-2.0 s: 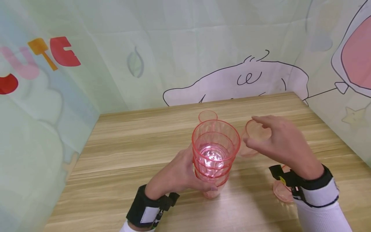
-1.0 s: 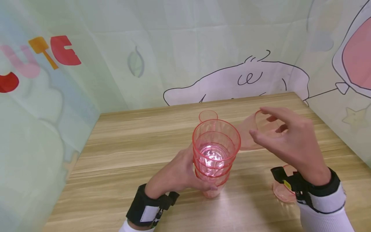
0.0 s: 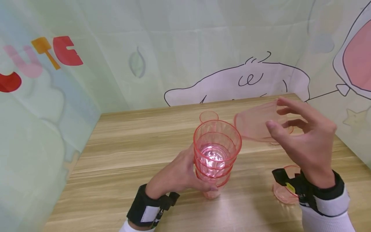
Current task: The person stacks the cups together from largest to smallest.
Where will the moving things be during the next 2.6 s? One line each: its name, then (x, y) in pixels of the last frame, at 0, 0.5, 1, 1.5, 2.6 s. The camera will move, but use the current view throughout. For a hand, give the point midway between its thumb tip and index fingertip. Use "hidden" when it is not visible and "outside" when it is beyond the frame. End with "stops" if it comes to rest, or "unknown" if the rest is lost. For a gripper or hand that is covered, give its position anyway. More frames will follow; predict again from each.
translucent pink plastic cup: (264, 122) (267, 118) (274, 117) (276, 117) (266, 121)
right hand: (265, 111) (276, 107) (288, 105) (290, 106) (279, 112)

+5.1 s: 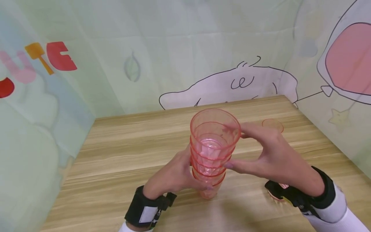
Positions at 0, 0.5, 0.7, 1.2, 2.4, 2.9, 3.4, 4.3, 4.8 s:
translucent pink plastic cup: (279, 187) (279, 187) (279, 187) (279, 187) (279, 187) (279, 187) (279, 187) (277, 181) (275, 176)
right hand: (216, 148) (219, 153) (223, 154) (232, 153) (244, 162) (252, 166) (258, 168) (263, 174) (260, 166)

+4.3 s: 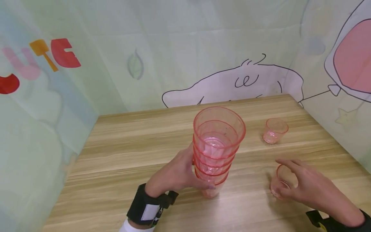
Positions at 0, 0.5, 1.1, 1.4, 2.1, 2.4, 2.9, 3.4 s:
translucent pink plastic cup: (285, 182) (283, 176) (277, 169) (274, 165) (265, 156) (263, 151) (262, 143) (268, 137)
right hand: (267, 174) (264, 166) (260, 153) (260, 148) (263, 136) (266, 132) (267, 125) (273, 116)

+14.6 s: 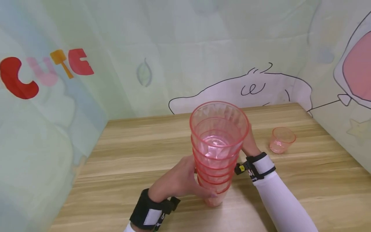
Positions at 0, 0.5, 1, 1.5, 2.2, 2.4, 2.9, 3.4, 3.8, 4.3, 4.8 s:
translucent pink plastic cup: hidden hidden (223, 109) (227, 106) (233, 103) (234, 103) (241, 101) (249, 98) (257, 95) (272, 93) (286, 95)
right hand: (223, 121) (221, 116) (223, 111) (225, 107) (230, 105) (230, 104) (237, 101) (251, 99) (262, 98) (278, 97) (285, 98)

